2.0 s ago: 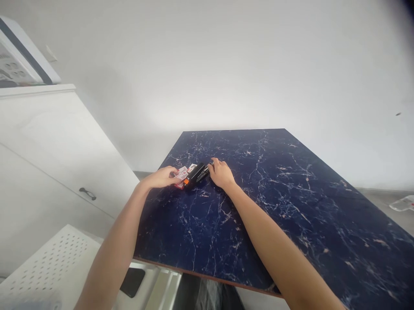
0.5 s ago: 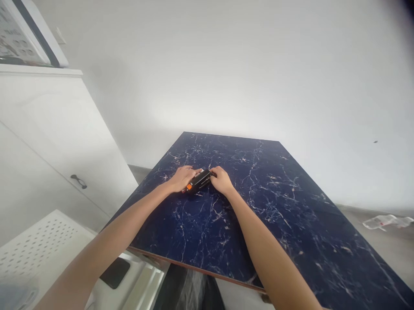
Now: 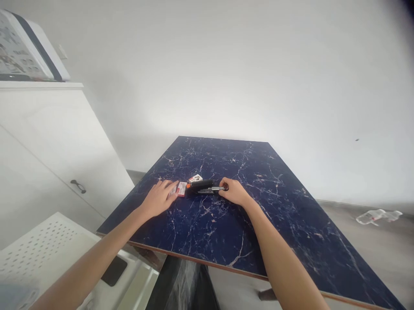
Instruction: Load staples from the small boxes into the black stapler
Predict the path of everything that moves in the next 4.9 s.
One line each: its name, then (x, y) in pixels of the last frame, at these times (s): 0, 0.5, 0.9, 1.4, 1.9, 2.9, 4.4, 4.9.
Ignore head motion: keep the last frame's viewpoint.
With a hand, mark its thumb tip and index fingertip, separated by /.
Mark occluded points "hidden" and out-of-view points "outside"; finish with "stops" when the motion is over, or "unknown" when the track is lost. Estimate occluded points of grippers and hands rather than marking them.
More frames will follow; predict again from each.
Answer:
red and white staple box: (176, 189) (208, 218) stops
red and white staple box: (182, 189) (182, 189) (182, 189) (189, 202) (191, 204) (199, 201) (199, 191) (188, 177)
left hand: (176, 193)/(179, 183) (215, 216)/(215, 197) (185, 189)/(192, 176) (198, 206)/(200, 175) (187, 188)/(191, 178) (200, 197)/(204, 193) (201, 198)/(202, 192) (188, 178)/(188, 170)
right hand: (221, 192)/(220, 189) (222, 194)/(224, 191) (221, 194)/(223, 191) (218, 194)/(221, 191) (217, 190)/(220, 187) (222, 192)/(222, 184) (208, 195)/(207, 191) (214, 188)/(212, 179)

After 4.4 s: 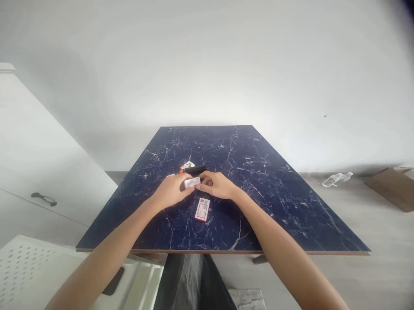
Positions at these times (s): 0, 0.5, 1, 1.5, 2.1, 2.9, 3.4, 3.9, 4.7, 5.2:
red and white staple box: (192, 183) (178, 170) (185, 171) (189, 170) (189, 171) (188, 169) (186, 166) (189, 171) (191, 171) (181, 194)
silver strip of staples: hidden hidden hidden hidden hidden (203, 171) (197, 185) stops
left hand: (195, 190)/(195, 183) (178, 171)/(177, 162) (181, 168)/(178, 170) (185, 171)/(179, 177) (184, 172)/(179, 178) (181, 168)/(176, 174) (178, 166)/(176, 169) (185, 172)/(185, 166) (189, 177)/(187, 170) (180, 172)/(175, 181)
right hand: (202, 185)/(200, 182) (207, 177)/(204, 168) (214, 168)/(212, 166) (207, 172)/(202, 166) (205, 175)/(201, 174) (213, 169)/(210, 170) (205, 172)/(202, 170) (199, 173)/(199, 171) (203, 170)/(198, 169) (200, 185)/(201, 187)

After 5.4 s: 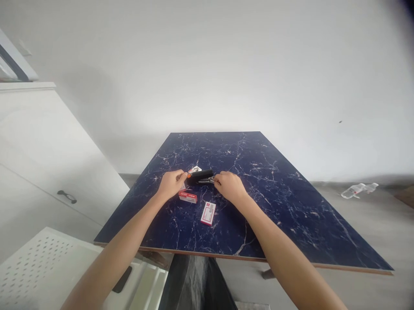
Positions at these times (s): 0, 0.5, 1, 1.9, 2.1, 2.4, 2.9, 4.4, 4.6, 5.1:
black stapler with orange tip: (201, 177) (202, 177) (201, 177) (199, 178) (200, 178) (200, 178) (200, 178) (211, 181) stops
red and white staple box: (208, 214) (208, 214) (208, 214) (208, 214) (208, 214) (208, 214) (208, 214) (208, 214) (208, 214) (216, 217)
red and white staple box: hidden hidden hidden hidden hidden hidden hidden (185, 175) (180, 180) (200, 204)
left hand: (186, 174)/(183, 183) (187, 175)/(184, 183) (187, 174)/(183, 183) (186, 174)/(184, 181) (186, 174)/(183, 182) (186, 174)/(183, 182) (186, 174)/(182, 183) (193, 178)/(193, 172) (187, 187)/(188, 176) (201, 217)/(205, 204)
right hand: (215, 183)/(215, 186) (223, 172)/(220, 174) (220, 172)/(216, 176) (217, 178)/(215, 176) (219, 175)/(216, 173) (218, 178)/(215, 176) (217, 178)/(214, 177) (217, 170)/(216, 167) (221, 175)/(223, 179) (221, 220)/(223, 212)

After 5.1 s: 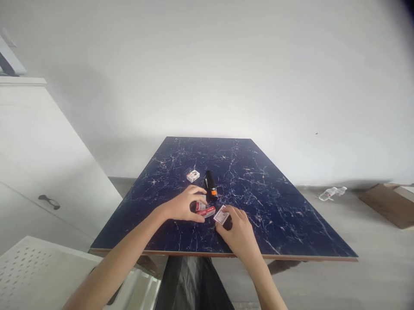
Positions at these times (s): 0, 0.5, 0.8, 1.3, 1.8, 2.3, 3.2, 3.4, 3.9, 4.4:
red and white staple box: (221, 215) (220, 220) (212, 221) (208, 220) (198, 198) (202, 190) stops
red and white staple box: (207, 212) (207, 212) (196, 205) (195, 207) (199, 202) (203, 198) stops
red and white staple box: (201, 206) (194, 194) (192, 197) (201, 195) hidden hidden hidden hidden (269, 177) (269, 177)
small white printed box: (193, 176) (193, 176) (193, 176) (193, 176) (193, 176) (193, 176) (193, 176) (193, 176) (200, 177) (203, 178)
left hand: (203, 218)/(206, 205) (195, 191)/(192, 192) (193, 210)/(196, 183) (203, 211)/(201, 183) (200, 209)/(197, 178) (205, 201)/(199, 176) (207, 202)/(205, 179) (205, 195)/(205, 177) (196, 177)/(198, 174) (205, 201)/(201, 169)
right hand: (221, 220)/(222, 212) (219, 225)/(220, 220) (216, 224)/(215, 216) (214, 224)/(211, 214) (205, 206)/(201, 195) (213, 187)/(212, 183) (213, 186)/(213, 181) stops

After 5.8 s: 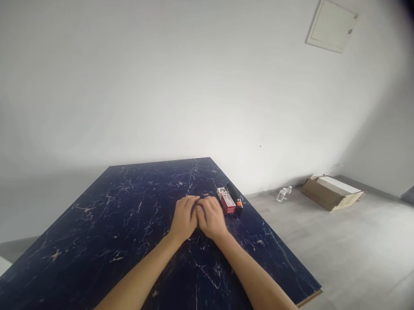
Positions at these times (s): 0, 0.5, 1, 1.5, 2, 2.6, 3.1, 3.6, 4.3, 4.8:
black stapler with orange tip: (235, 197) (235, 197) (235, 197) (235, 197) (235, 197) (218, 200) (205, 203) (173, 210) (121, 220) (122, 223)
red and white staple box: (228, 201) (228, 201) (228, 201) (228, 201) (228, 201) (211, 205) (198, 208) (93, 224) (92, 228) (96, 223)
red and white staple box: (228, 208) (228, 208) (228, 208) (228, 208) (228, 208) (212, 213) (199, 217) hidden hidden hidden
red and white staple box: (227, 205) (227, 205) (227, 205) (227, 205) (227, 205) (211, 210) (197, 215) hidden hidden hidden
small white printed box: (221, 192) (221, 192) (221, 192) (221, 192) (221, 192) (220, 191) (197, 197) (119, 206) stops
left hand: (196, 207)/(200, 200) (173, 221)/(177, 223) (172, 218)/(178, 221) (174, 218)/(178, 221) (171, 218)/(174, 219) (147, 225)/(150, 228) (124, 232)/(130, 227) (99, 227)/(103, 219) (100, 235)/(104, 217) (98, 230)/(102, 220)
right hand: (201, 207)/(198, 205) (178, 216)/(179, 221) (177, 216)/(176, 219) (180, 219)/(174, 220) (178, 221)/(174, 218) (222, 191)/(221, 184) (205, 197)/(207, 204) unknown

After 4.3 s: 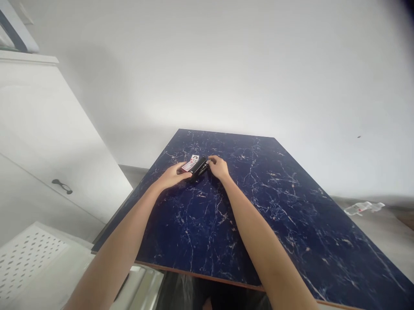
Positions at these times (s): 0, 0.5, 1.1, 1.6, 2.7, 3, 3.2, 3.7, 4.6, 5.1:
red and white staple box: (188, 166) (189, 163) (188, 167) (193, 162) (210, 174) (208, 174) (210, 174) (209, 172) (210, 170) (209, 168)
silver strip of staples: hidden hidden (222, 157) (223, 165) (226, 162) (220, 170) (220, 170) hidden hidden hidden
left hand: (191, 173)/(188, 162) (188, 169)/(188, 164) (185, 167)/(184, 167) (190, 164)/(191, 160) (201, 175)/(206, 171) (201, 175)/(205, 170) (203, 175)/(206, 170) (201, 174)/(204, 168) (205, 172)/(206, 168) (203, 170)/(203, 166)
right hand: (212, 161)/(210, 157) (217, 167)/(208, 164) (225, 156)/(225, 157) (227, 166)/(224, 164) (231, 164)/(228, 163) (225, 167)/(222, 167) (225, 168)/(222, 168) (224, 168)/(221, 169) (223, 165)/(219, 164) (219, 167)/(217, 163)

